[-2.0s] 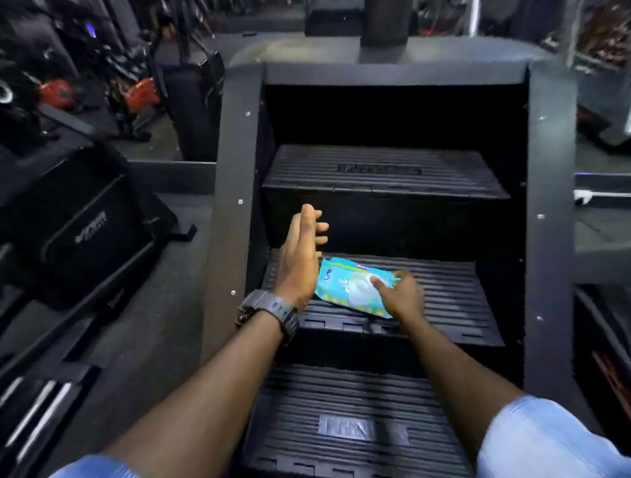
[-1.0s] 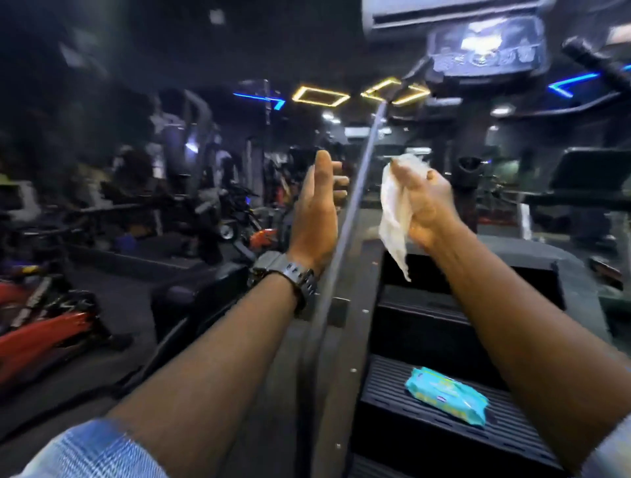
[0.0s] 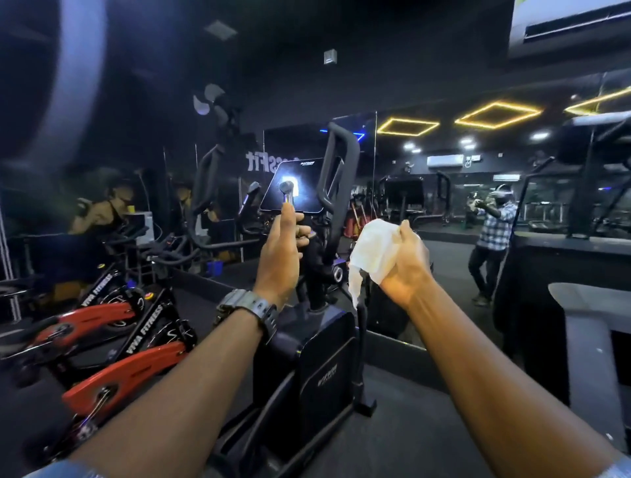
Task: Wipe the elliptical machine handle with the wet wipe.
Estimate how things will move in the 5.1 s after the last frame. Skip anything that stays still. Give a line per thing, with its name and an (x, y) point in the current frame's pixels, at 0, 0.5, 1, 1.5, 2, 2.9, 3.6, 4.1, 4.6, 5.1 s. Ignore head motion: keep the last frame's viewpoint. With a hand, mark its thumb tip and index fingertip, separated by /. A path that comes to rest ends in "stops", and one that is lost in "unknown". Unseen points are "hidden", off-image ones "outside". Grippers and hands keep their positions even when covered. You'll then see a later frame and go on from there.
white wet wipe: (373, 253) (331, 200) (327, 175) (326, 171) (334, 122) (351, 136) (346, 196) (332, 202) (323, 194) (333, 142)
left hand: (286, 203)/(311, 214) (279, 182)/(296, 188) (306, 166)/(320, 173) (298, 151)/(319, 154) (297, 150)/(316, 151) (331, 149)/(329, 138) (330, 155)/(327, 143) (324, 173)/(323, 160) (304, 165)/(323, 169) (300, 156)/(324, 158)
right hand: (404, 225)/(375, 230) (349, 179)/(337, 185) (311, 180)/(317, 178) (318, 180)/(321, 173) (329, 132)/(337, 128) (344, 149)/(353, 147) (331, 207)/(340, 202) (328, 211)/(334, 205) (318, 213)/(326, 197) (318, 137)/(326, 151)

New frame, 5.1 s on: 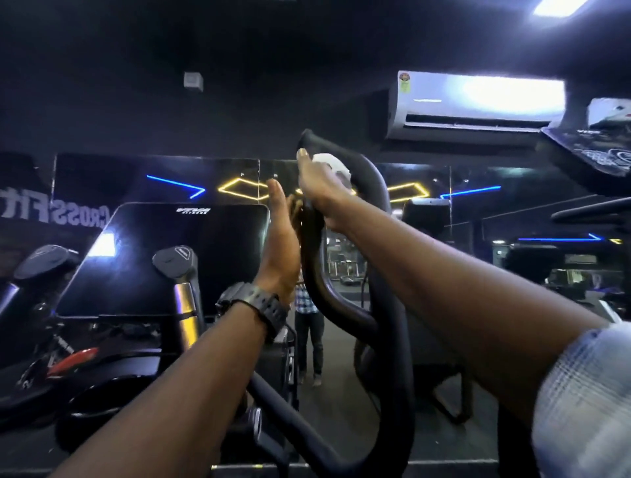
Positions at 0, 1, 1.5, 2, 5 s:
white wet wipe: (332, 166) (379, 286) (381, 293) (428, 352) hidden
left hand: (275, 181)/(324, 195) (364, 236)/(351, 215) (366, 281)/(376, 271) (388, 317)/(382, 294) unknown
right hand: (301, 146)/(300, 184) (381, 320)/(379, 268) (370, 336)/(378, 280) (401, 409)/(381, 366) unknown

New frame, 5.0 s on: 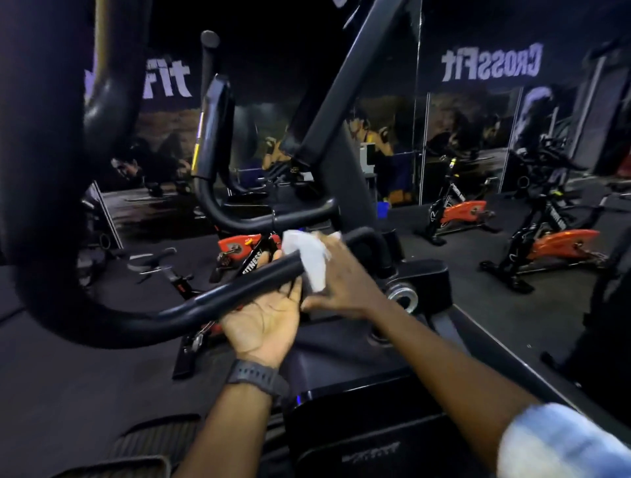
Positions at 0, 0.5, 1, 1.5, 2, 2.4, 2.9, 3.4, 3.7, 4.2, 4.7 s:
white wet wipe: hidden (374, 235) (321, 243) (135, 353) (110, 301) (86, 251) (49, 173) (10, 128) (106, 93) (67, 20) (53, 30)

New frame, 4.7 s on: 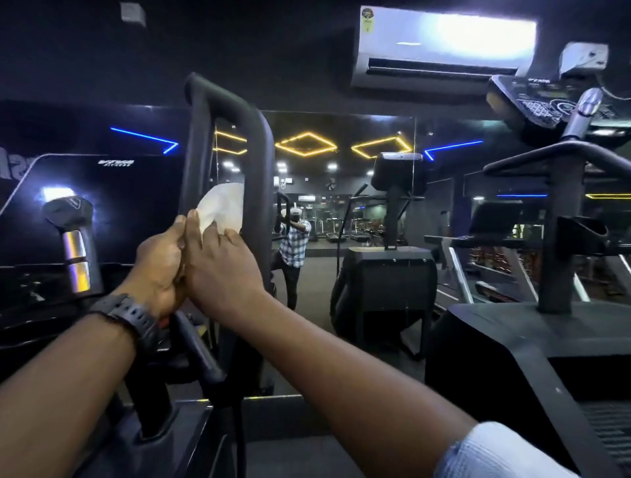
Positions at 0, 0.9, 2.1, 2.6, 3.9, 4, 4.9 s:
white wet wipe: (222, 208) (204, 207) (174, 107) (192, 64) (227, 101) (228, 160) (189, 191)
left hand: (189, 215)/(212, 225) (185, 213)/(219, 222) (153, 163)/(206, 167) (129, 104)/(197, 128) (160, 141)/(200, 163) (155, 140)/(199, 156) (145, 164)/(188, 177)
right hand: (194, 251)/(201, 208) (197, 262)/(197, 215) (171, 159)/(189, 117) (202, 98)/(215, 82) (246, 141)/(230, 116) (246, 174)/(227, 167) (186, 209)/(203, 171)

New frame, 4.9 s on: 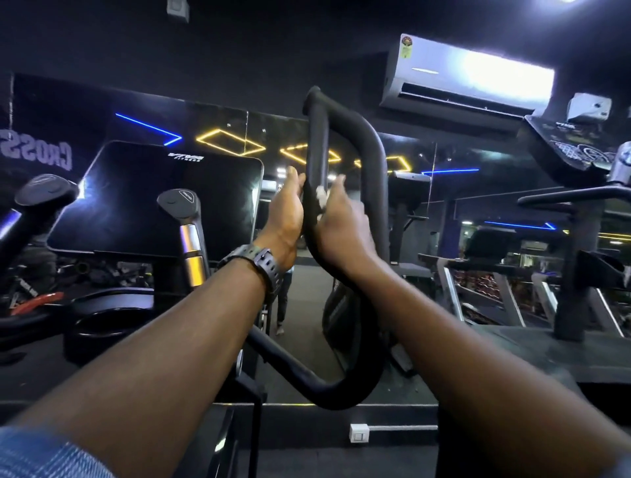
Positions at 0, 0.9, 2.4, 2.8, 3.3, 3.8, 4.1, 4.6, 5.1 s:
white wet wipe: (323, 198) (317, 221) (260, 327) (284, 354) (242, 310) (243, 309) (254, 313) (224, 305) (226, 302)
left hand: (292, 169)/(330, 185) (293, 185)/(330, 196) (229, 306)/(239, 340) (223, 308)/(195, 332) (228, 322)/(222, 316) (208, 305)/(223, 315) (211, 305)/(224, 318) (220, 303)/(222, 304) (213, 304)/(207, 310)
right hand: (322, 215)/(336, 181) (316, 249)/(323, 199) (253, 345)/(259, 326) (284, 364)/(291, 356) (230, 322)/(232, 317) (236, 314)/(233, 312) (240, 322)/(235, 321) (218, 304)/(200, 306) (215, 299)/(210, 305)

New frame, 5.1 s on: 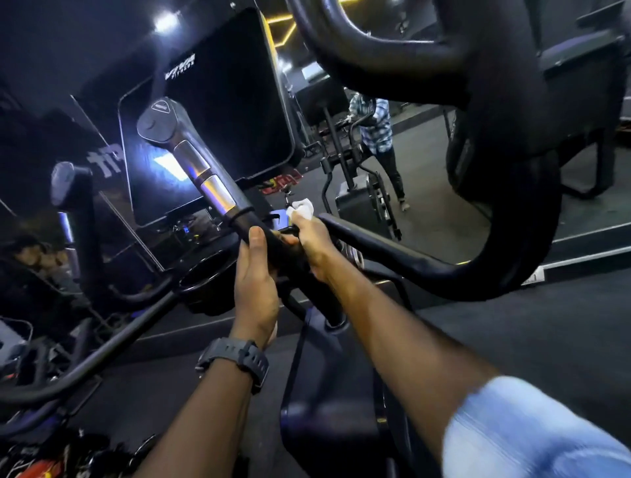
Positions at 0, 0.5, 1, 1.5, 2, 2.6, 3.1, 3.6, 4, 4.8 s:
white wet wipe: (300, 210) (296, 223) (287, 237) (264, 241) (264, 243) (230, 206) (202, 178) (168, 156) (170, 132) (152, 136)
left hand: (259, 224)/(274, 230) (236, 231)/(274, 221) (242, 229)/(274, 226) (233, 229)/(270, 227) (195, 224)/(240, 225) (159, 221)/(236, 204) (176, 197)/(212, 193) (132, 161)/(210, 147) (135, 144)/(206, 140) (131, 128)/(175, 109)
right hand: (285, 213)/(285, 220) (295, 232)/(281, 228) (290, 241)/(273, 222) (245, 254)/(267, 206) (241, 253)/(263, 235) (206, 137)/(213, 184) (135, 116)/(193, 143) (147, 95)/(181, 158) (135, 64)/(176, 127) (137, 125)/(157, 130)

